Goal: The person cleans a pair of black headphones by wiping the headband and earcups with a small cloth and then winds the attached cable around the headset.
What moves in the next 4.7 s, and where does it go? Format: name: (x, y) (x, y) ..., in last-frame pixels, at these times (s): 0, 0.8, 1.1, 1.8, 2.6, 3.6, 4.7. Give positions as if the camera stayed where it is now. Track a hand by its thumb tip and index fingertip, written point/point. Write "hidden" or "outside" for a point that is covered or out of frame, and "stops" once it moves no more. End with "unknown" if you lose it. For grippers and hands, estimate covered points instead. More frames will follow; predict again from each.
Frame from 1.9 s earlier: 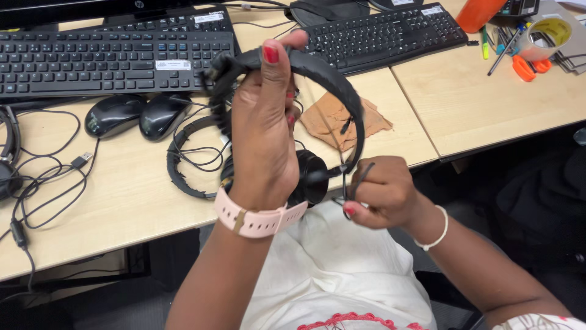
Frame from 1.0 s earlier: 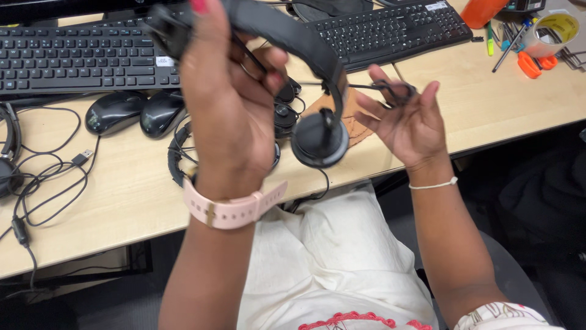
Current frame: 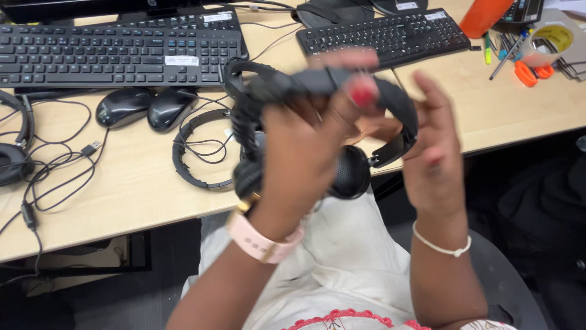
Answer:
black headset with microphone and cable: (325, 128) (313, 167) (316, 168) (310, 164) (322, 157) (296, 152) (320, 205)
left hand: (365, 86)/(369, 67) (316, 175)/(296, 161) (322, 180)/(297, 155) (246, 134)/(254, 121) (231, 144)/(238, 136) (213, 133)/(237, 122) (309, 192)/(308, 169)
right hand: (430, 151)/(411, 86) (369, 140)/(385, 136) (319, 179)/(323, 155) (339, 216)/(327, 211) (386, 225)/(369, 225) (346, 179)/(343, 178) (429, 140)/(433, 148)

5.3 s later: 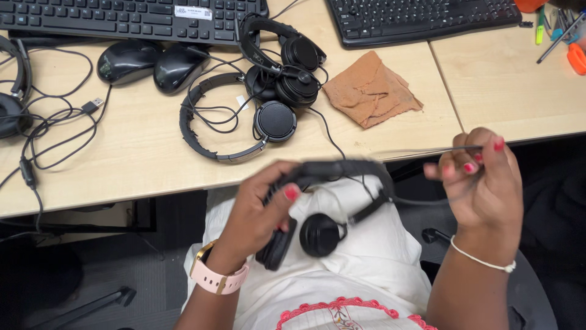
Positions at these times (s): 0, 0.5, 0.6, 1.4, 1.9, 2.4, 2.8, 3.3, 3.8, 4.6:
black headset with microphone and cable: (325, 202) (317, 183) (320, 180) (305, 141) (307, 187) (324, 187) (335, 190) (343, 193) (336, 186) (343, 186)
left hand: (302, 194)/(308, 179) (285, 171)/(293, 156) (288, 167)/(296, 152) (246, 175)/(249, 134) (286, 182)/(291, 166) (310, 178)/(314, 166) (331, 212)/(340, 172) (336, 209)/(328, 183) (314, 179)/(310, 166) (322, 180)/(320, 172)
right hand: (503, 138)/(474, 164) (443, 163)/(435, 162) (446, 167)/(432, 145) (362, 229)/(368, 221) (501, 122)/(504, 131) (375, 166)/(392, 144) (350, 180)/(377, 138) (357, 199)/(358, 168) (388, 172)/(400, 144) (337, 188)/(348, 139)

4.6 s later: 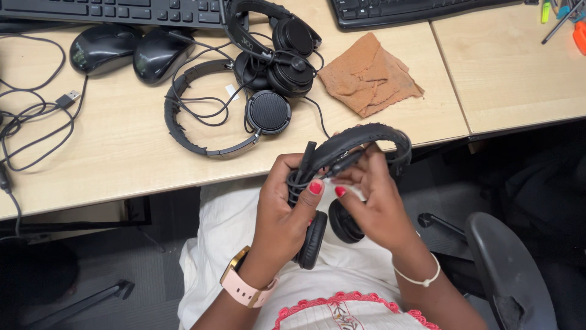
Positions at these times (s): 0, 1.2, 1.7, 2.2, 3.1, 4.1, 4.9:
black headset with microphone and cable: (343, 185) (318, 166) (322, 165) (299, 153) (346, 173) (303, 133) (327, 170)
left hand: (321, 181)/(318, 170) (301, 168)/(288, 151) (267, 157)/(272, 146) (227, 144)/(240, 133) (263, 153)/(281, 142) (204, 132)/(230, 120) (314, 183)/(330, 131)
right hand: (336, 187)/(349, 134) (338, 196)/(345, 185) (387, 161)/(398, 137) (384, 180)/(383, 173) (345, 183)/(337, 185) (346, 210)/(340, 193) (361, 182)/(362, 147)

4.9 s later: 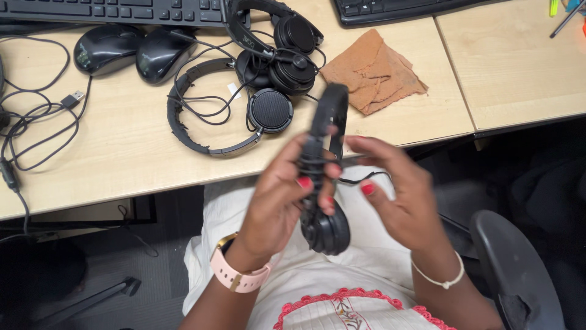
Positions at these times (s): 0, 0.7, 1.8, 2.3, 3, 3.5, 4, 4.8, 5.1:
black headset with microphone and cable: (325, 170) (352, 228) (316, 177) (312, 167) (320, 169) (288, 154) (243, 135) (283, 146) (285, 147)
left hand: (312, 182)/(327, 131) (345, 262)/(373, 202) (276, 178)/(278, 164) (258, 170)/(260, 155) (276, 179)/(277, 167) (234, 171)/(232, 155) (189, 152)/(181, 135) (246, 155)/(243, 141) (244, 154)/(241, 140)
right hand: (359, 181)/(360, 146) (410, 177)/(435, 157) (387, 218)/(369, 171) (477, 164)/(392, 141) (358, 173)/(364, 145) (368, 187)/(379, 162) (380, 202)/(377, 197) (337, 176)/(343, 152) (329, 195)/(351, 177)

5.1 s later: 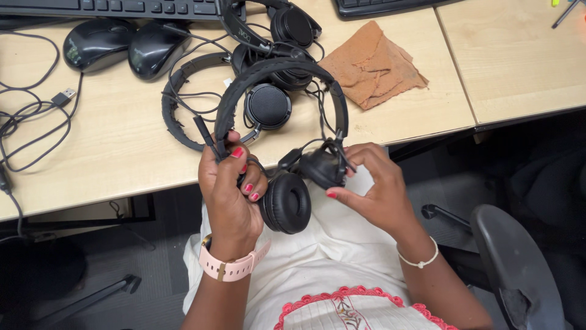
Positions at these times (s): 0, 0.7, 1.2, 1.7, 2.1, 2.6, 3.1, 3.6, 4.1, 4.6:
black headset with microphone and cable: (282, 145) (290, 148) (339, 157) (392, 202) (303, 165) (317, 173) (344, 201) (351, 181) (348, 198) (340, 220)
left hand: (240, 152)/(236, 138) (244, 156)/(239, 141) (290, 174)/(285, 167) (319, 190)/(321, 179) (238, 168)/(236, 154) (275, 177)/(276, 161) (349, 223)/(355, 183) (337, 222)/(352, 162) (339, 223)/(341, 189) (318, 234)/(320, 204)
right hand: (328, 192)/(350, 174) (353, 169)/(357, 153) (411, 139)/(420, 153) (327, 167)/(330, 156) (446, 138)/(454, 135) (424, 143)/(439, 134) (392, 171)/(412, 157) (374, 207)/(370, 208) (367, 182)/(385, 186) (360, 197)/(361, 200)

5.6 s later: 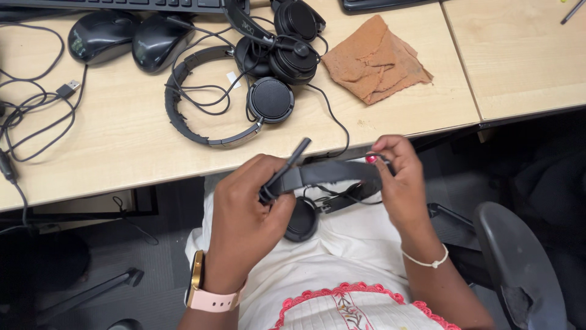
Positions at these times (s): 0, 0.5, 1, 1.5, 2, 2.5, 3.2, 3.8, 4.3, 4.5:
black headset with microphone and cable: (325, 183) (293, 162) (307, 165) (307, 161) (291, 154) (288, 152) (316, 156) (312, 154) (326, 158) (331, 161)
left hand: (284, 192)/(286, 172) (259, 161)/(255, 155) (278, 168)/(271, 169) (275, 168)/(268, 156) (254, 163)/(241, 164) (249, 164)/(237, 162) (268, 173)/(255, 169) (295, 178)/(283, 170) (313, 182)/(300, 182) (320, 185)/(307, 186)
right hand: (370, 158)/(374, 147) (355, 179)/(358, 147) (352, 182)/(358, 141) (359, 173)/(370, 168) (333, 216)/(361, 159) (338, 200)/(353, 156) (366, 174)/(390, 186) (336, 189)/(363, 162) (356, 175)/(385, 160) (369, 171)/(391, 147)

